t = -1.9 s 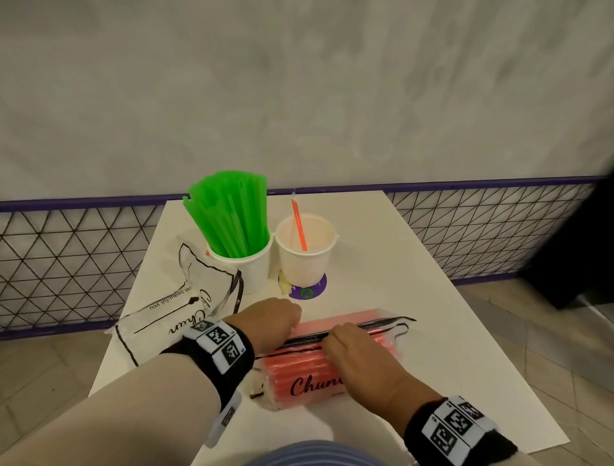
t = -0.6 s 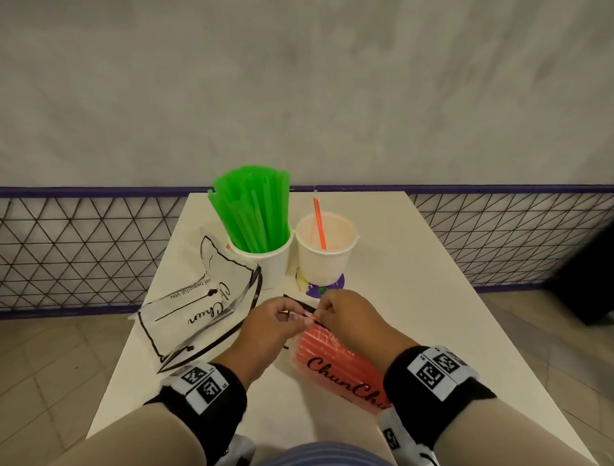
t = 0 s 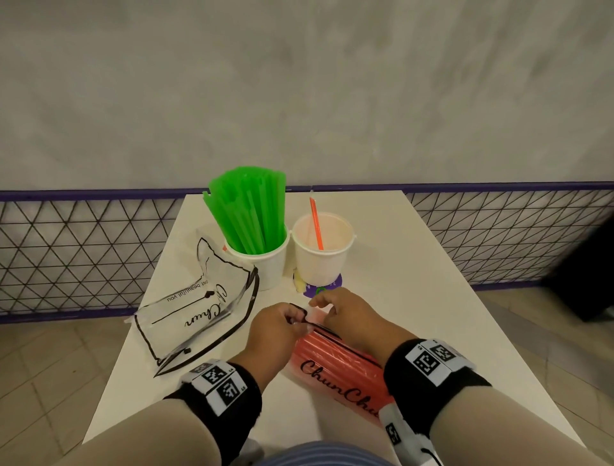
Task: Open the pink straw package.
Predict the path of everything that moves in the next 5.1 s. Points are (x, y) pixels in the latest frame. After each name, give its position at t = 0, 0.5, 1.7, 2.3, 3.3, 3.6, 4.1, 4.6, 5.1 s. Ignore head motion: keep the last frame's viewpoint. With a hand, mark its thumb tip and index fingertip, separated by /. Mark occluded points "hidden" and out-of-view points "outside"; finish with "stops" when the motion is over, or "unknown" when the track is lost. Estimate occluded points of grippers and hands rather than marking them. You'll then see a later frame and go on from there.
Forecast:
left hand: (311, 325)/(305, 319) (307, 315)/(307, 320) (303, 310)/(305, 312) (297, 318)/(302, 319) (304, 311)/(303, 320) (300, 313)/(299, 323) (293, 329)/(302, 308) (286, 310)/(287, 316) (300, 326)/(295, 321)
right hand: (316, 313)/(308, 308) (316, 314)/(309, 312) (320, 306)/(331, 313) (318, 298)/(323, 306) (309, 307)/(310, 308) (313, 303)/(314, 306) (292, 323)/(294, 304) (290, 314)/(297, 318) (306, 322)/(302, 327)

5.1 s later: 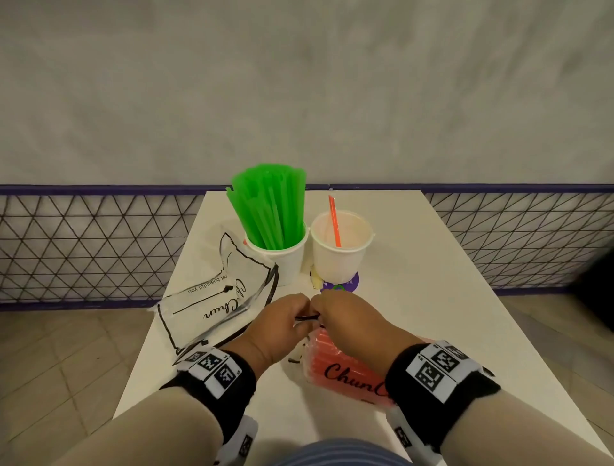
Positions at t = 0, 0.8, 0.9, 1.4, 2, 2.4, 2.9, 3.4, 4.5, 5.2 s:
clear zip bag of pink straws: (365, 367) (366, 363) (368, 364) (366, 371) (369, 364) (370, 363) (368, 363) (362, 365) (356, 360) (349, 365)
left hand: (318, 321)/(313, 317) (316, 338)/(328, 329) (328, 341)/(338, 328) (370, 338)/(370, 320) (411, 301)/(412, 305) (394, 284)/(397, 294) (406, 290)/(404, 285) (385, 290)/(398, 295) (389, 294)/(401, 304) (359, 306)/(374, 293)
right hand: (325, 317)/(321, 322) (330, 354)/(318, 353) (326, 352)/(323, 352) (436, 332)/(428, 322) (418, 307)/(419, 304) (426, 308)/(421, 301) (413, 307)/(419, 299) (406, 324)/(405, 323) (392, 345)/(391, 333) (390, 386)/(381, 381)

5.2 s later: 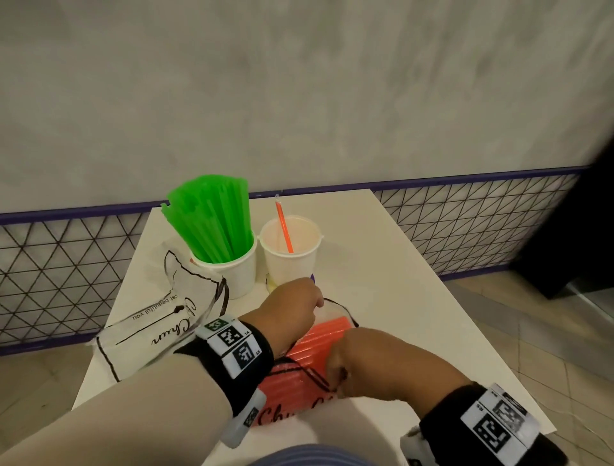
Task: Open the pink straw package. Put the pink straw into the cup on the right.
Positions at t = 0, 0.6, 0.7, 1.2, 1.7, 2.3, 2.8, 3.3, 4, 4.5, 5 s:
clear zip bag of pink straws: (302, 370) (302, 364) (301, 365) (300, 365) (290, 355) (308, 364) (314, 363) stops
white plastic cup: (291, 256) (291, 256) (291, 256) (291, 256) (291, 256) (291, 256) (291, 256) (291, 256) (291, 256) (291, 253) (308, 275)
bunch of pink straws: hidden hidden hidden hidden hidden hidden hidden (315, 344) (299, 292) (346, 177) (332, 211)
left hand: (309, 309)/(324, 295) (293, 298)/(302, 297) (284, 300)/(303, 298) (242, 332)/(271, 310) (240, 384)/(256, 328) (269, 380)/(248, 306) (265, 426)/(263, 335) (269, 424)/(269, 362) (242, 383)/(246, 318) (287, 237)/(287, 249) (286, 273)/(294, 271)
right hand: (340, 385)/(332, 381) (323, 424)/(308, 425) (322, 434)/(306, 439) (299, 433)/(274, 439) (322, 379)/(312, 310) (304, 383)/(287, 319) (274, 379)/(264, 326) (288, 359)/(282, 343) (288, 314)/(278, 298) (344, 146)/(347, 137) (327, 188)/(331, 178)

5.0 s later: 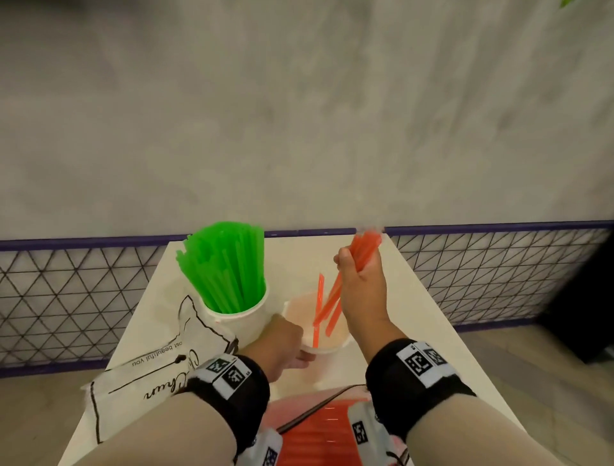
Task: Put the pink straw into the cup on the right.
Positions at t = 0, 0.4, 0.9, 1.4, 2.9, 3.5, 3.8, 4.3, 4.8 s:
clear zip bag of pink straws: (321, 432) (321, 432) (321, 432) (329, 429) (318, 452) stops
white plastic cup: (319, 336) (313, 346) (308, 348) (308, 348) (308, 348) (306, 357) (307, 357) (314, 354) (305, 358)
bunch of pink straws: (349, 276) (338, 320) (336, 323) (336, 323) (336, 323) (336, 323) hidden hidden hidden
bunch of pink straws: hidden hidden hidden hidden (323, 300) (291, 328) (294, 331) (294, 331) (295, 336)
left hand: (296, 333)/(305, 330) (290, 342)/(284, 330) (218, 430)/(256, 398) outside (290, 369)/(281, 328) (317, 385)/(274, 339) (318, 377)/(265, 314) (315, 378)/(288, 315) (313, 377)/(285, 321)
right hand: (345, 249)/(349, 238) (319, 322)/(337, 317) (310, 387)/(296, 390) (287, 456)/(267, 407) (312, 267)/(314, 263) (282, 324)/(294, 316) (302, 328)/(325, 300) (324, 356)/(345, 307) (270, 320)/(286, 287)

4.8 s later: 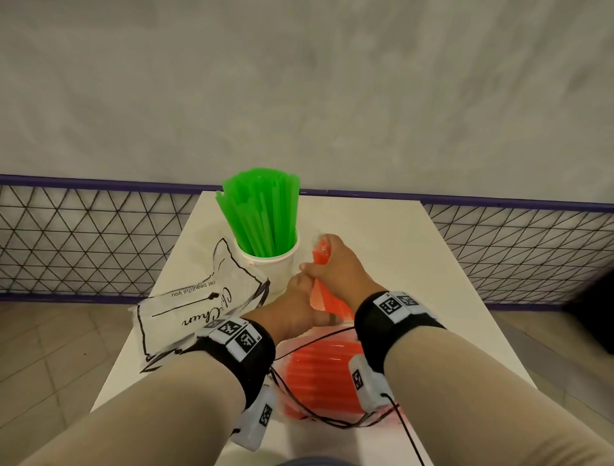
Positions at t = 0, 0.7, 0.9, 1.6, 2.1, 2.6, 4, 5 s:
clear zip bag of pink straws: (338, 380) (338, 380) (338, 380) (352, 382) (354, 385) (342, 382) (337, 385) (352, 375)
bunch of pink straws: (328, 279) (348, 284) (333, 289) (333, 289) (333, 289) (333, 289) hidden hidden
bunch of pink straws: hidden hidden hidden (354, 366) (355, 371) (339, 308) (333, 274) (329, 278)
left hand: (340, 320)/(316, 269) (333, 316)/(304, 267) (302, 309)/(291, 284) (301, 430)/(310, 356) (304, 431)/(308, 365) (263, 383)/(278, 325) (341, 316)/(316, 266) (292, 434)/(300, 354)
right hand: (302, 264)/(319, 236) (334, 262)/(364, 249) (352, 260)/(400, 232) (319, 395)/(305, 364) (313, 386)/(314, 372) (313, 318)/(307, 289) (335, 277)/(343, 253) (314, 390)/(299, 363)

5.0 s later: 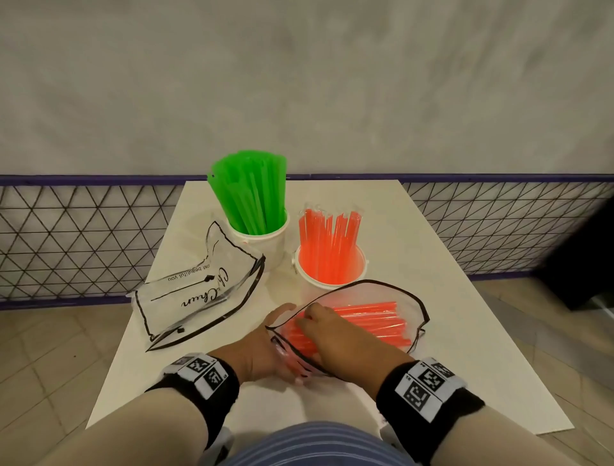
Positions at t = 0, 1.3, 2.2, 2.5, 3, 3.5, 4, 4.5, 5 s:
clear zip bag of pink straws: (347, 332) (338, 342) (338, 342) (338, 342) (346, 335) (347, 337) (335, 343) stops
bunch of pink straws: (345, 325) (355, 235) (348, 247) (348, 247) (348, 247) (348, 247) hidden hidden hidden
bunch of pink straws: hidden hidden hidden hidden (344, 328) (344, 329) (358, 280) (343, 227) (326, 246)
left hand: (298, 386)/(299, 319) (327, 269)/(289, 239) (318, 270)/(288, 247) (256, 330)/(281, 303) (307, 392)/(303, 352) (298, 384)/(304, 341) (269, 345)/(281, 305) (330, 279)/(308, 255) (329, 283)/(319, 260)
right hand: (315, 347)/(299, 325) (354, 204)/(352, 200) (341, 237)/(392, 206) (317, 316)/(309, 318) (315, 345)/(300, 324) (317, 333)/(314, 333) (324, 258)/(313, 243) (337, 200)/(340, 184) (308, 247)/(324, 244)

